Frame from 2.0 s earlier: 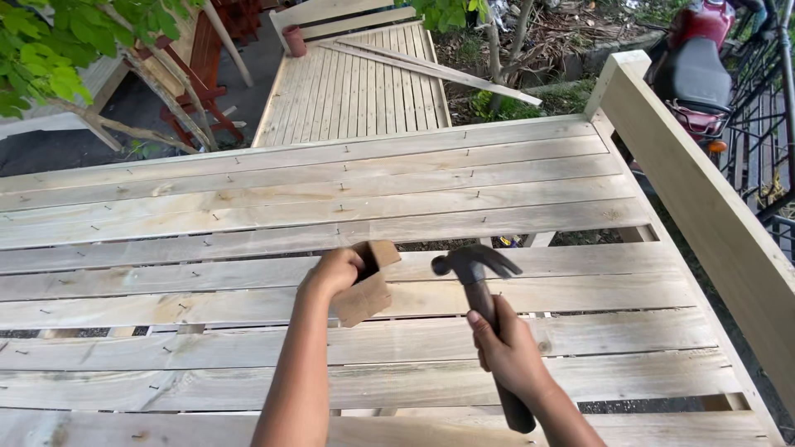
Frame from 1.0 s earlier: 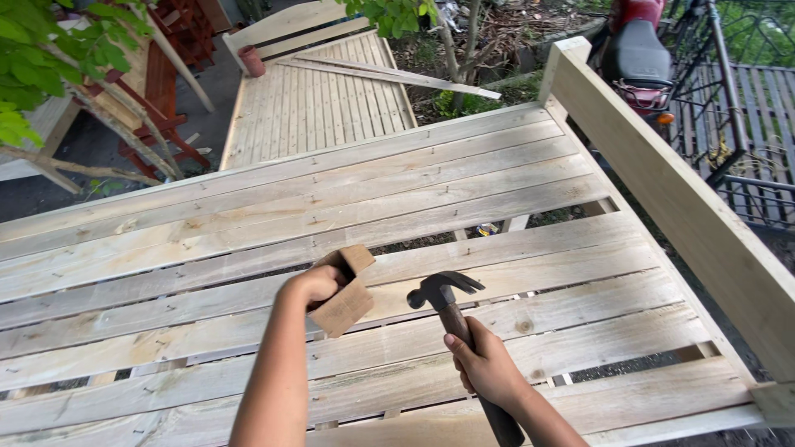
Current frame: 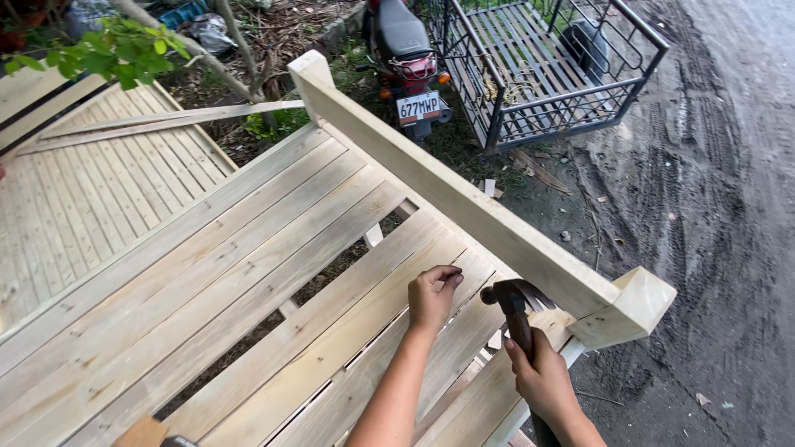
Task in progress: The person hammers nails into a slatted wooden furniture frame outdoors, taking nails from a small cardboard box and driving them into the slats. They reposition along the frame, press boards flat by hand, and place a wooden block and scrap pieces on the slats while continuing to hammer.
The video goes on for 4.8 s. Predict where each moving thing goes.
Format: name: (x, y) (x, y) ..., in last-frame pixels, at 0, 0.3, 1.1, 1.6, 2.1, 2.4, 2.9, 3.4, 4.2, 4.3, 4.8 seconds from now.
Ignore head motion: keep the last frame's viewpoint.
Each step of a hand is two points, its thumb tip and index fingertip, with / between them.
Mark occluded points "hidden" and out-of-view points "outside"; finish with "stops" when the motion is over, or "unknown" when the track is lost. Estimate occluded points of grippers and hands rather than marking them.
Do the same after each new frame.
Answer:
claw hammer: (520, 333) (530, 336) (528, 298) (528, 308) (522, 305) (515, 288) (529, 290) (482, 289) (234, 444) outside outside
small steel nail: (456, 273) (472, 254) (478, 230) (476, 241) (482, 260) (480, 265) (468, 256) hidden hidden hidden hidden
left hand: (459, 277)/(456, 272) (475, 253)/(474, 253) (480, 228)/(479, 228) (479, 237)/(478, 238) (485, 259)/(483, 257) (485, 264)/(482, 264) (465, 272)/(461, 254) (417, 272)/(423, 266) (174, 439)/(186, 415) (182, 435)/(193, 413) outside
right hand: (508, 344)/(514, 346) (519, 346)/(531, 344) (517, 304)/(527, 309) (516, 313)/(524, 321) (510, 320)/(527, 321) (505, 299)/(520, 293) (515, 299)/(527, 281) (470, 301)/(480, 295) outside outside outside

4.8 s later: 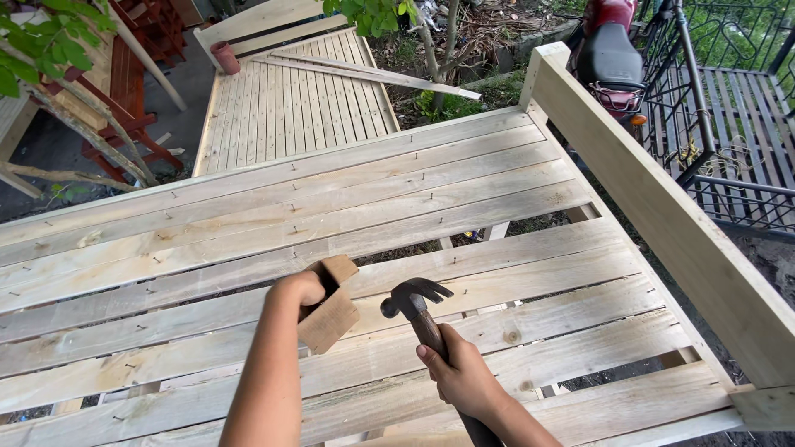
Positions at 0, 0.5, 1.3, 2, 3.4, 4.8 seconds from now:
claw hammer: (429, 333) (525, 326) (657, 345) (660, 337) (660, 326) (665, 289)
small steel nail: hidden (471, 256) (627, 246) (632, 246) (626, 263) hidden
left hand: (320, 297)/(325, 293) (470, 258)/(470, 258) (629, 245)/(630, 242) (635, 247)/(634, 245) (630, 263)/(632, 262) (608, 242)/(612, 232)
right hand: (419, 346)/(426, 351) (514, 335)/(518, 344) (644, 348)/(648, 354) (648, 336)/(648, 350) (648, 329)/(658, 332) (652, 292)/(670, 295)

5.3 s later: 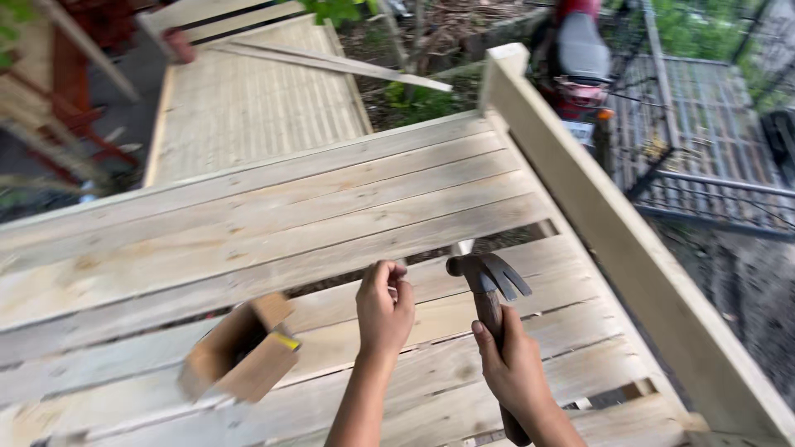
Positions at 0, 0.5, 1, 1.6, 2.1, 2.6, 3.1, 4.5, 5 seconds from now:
claw hammer: (489, 310) (308, 339) (319, 382) (383, 374) (513, 346) (583, 323) (581, 324) (576, 331) (574, 333)
pale wooden slat: (323, 308) (323, 308) (323, 308) (323, 308) (323, 308) (415, 283) (415, 281) (403, 299) (403, 299)
small steel nail: hidden hidden hidden (285, 307) (446, 277) (509, 235) (505, 228) (555, 237) (554, 239)
left hand: (401, 278)/(402, 273) (234, 332)/(243, 324) (273, 319)/(288, 300) (286, 310)/(282, 307) (448, 276)/(449, 274) (510, 241)/(508, 235) (505, 231)/(500, 230) (562, 237)/(557, 239) (561, 239)/(556, 239)
right hand: (479, 324)/(490, 313) (297, 357)/(313, 346) (309, 399)/(324, 392) (370, 389)/(382, 386) (500, 356)/(510, 360) (571, 329)/(574, 338) (569, 328)/(576, 336) (566, 337)/(574, 343) (563, 339)/(575, 343)

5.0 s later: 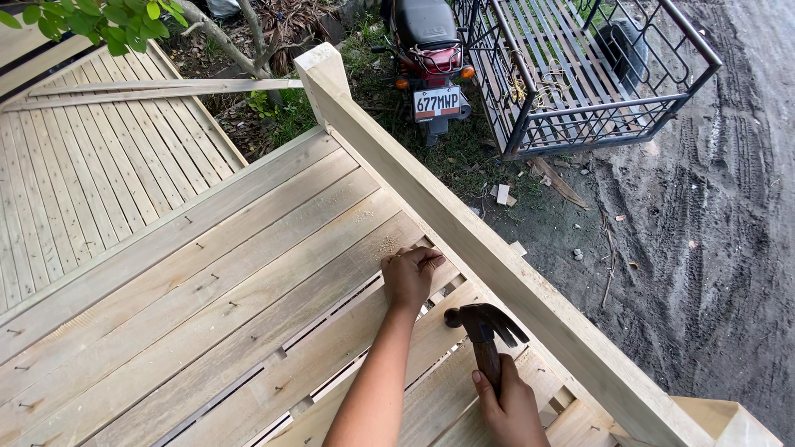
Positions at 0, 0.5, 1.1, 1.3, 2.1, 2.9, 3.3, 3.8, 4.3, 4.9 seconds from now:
claw hammer: (487, 356) (480, 326) (458, 285) (475, 281) (267, 443) outside outside outside outside (398, 385)
small steel nail: hidden hidden hidden hidden hidden hidden hidden outside outside (326, 389)
left hand: (443, 256)/(438, 257) (442, 266)/(429, 242) (414, 266)/(406, 231) (408, 263)/(403, 230) outside outside outside outside outside (324, 391)/(329, 377)
right hand: (477, 371)/(492, 364) (469, 340)/(483, 331) (453, 295)/(474, 294) (456, 294)/(477, 294) outside outside outside outside outside (372, 408)/(391, 404)

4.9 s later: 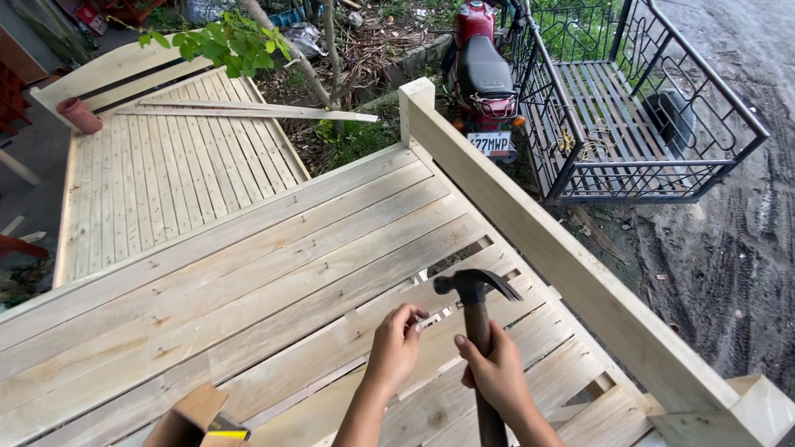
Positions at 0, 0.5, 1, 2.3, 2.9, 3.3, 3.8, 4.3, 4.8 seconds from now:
claw hammer: (477, 325) (520, 313) (517, 313) (507, 292) (499, 227) (497, 230) (446, 275) (281, 367) (247, 418)
greyish wooden slat: (280, 329) (347, 290) (349, 289) (369, 264) stops
small steel nail: (419, 323) (438, 244) (444, 244) (471, 226) (469, 222) hidden hidden hidden hidden
left hand: (417, 324)/(422, 315) (437, 253)/(433, 232) (448, 244)/(445, 242) (475, 227)/(472, 225) (469, 229)/(467, 214) (445, 220)/(444, 199) (373, 275)/(377, 271) (179, 430)/(187, 429) (192, 436)/(203, 432)
right hand: (457, 338)/(469, 341) (502, 323)/(510, 324) (500, 324)/(508, 324) (496, 303)/(509, 297) (485, 235)/(499, 234) (483, 235)/(499, 236) (433, 285)/(443, 292) (266, 384)/(283, 388) (230, 439)/(250, 437)

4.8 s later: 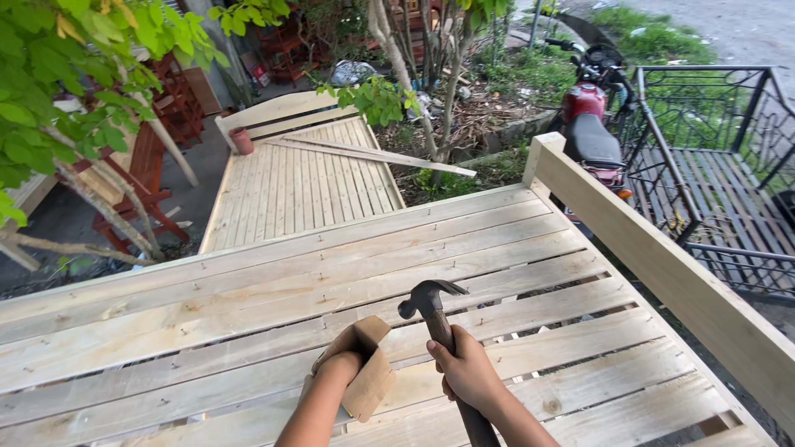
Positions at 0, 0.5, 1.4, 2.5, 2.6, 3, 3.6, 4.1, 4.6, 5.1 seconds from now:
claw hammer: (440, 333) (451, 339) (566, 320) (607, 303) (606, 301) (606, 300) (605, 300) (601, 262) (600, 242) (591, 242)
small steel nail: hidden hidden (544, 329) (573, 233) (570, 232) (571, 236) (569, 239) (572, 240) (572, 238) hidden
left hand: (368, 357)/(372, 359) (355, 369)/(363, 368) (544, 329)/(545, 324) (574, 233)/(573, 232) (572, 235)/(570, 233) (573, 237)/(571, 238) (572, 240)/(572, 241) (573, 241)/(575, 239) (573, 240)/(572, 238) (556, 229)/(557, 223)
right hand: (430, 342)/(437, 349) (439, 348)/(448, 354) (542, 334)/(552, 327) (596, 306)/(601, 312) (596, 305)/(600, 315) (595, 303)/(599, 311) (594, 304)/(598, 313) (594, 266)/(603, 266) (589, 244)/(599, 246) (586, 245)/(598, 250)

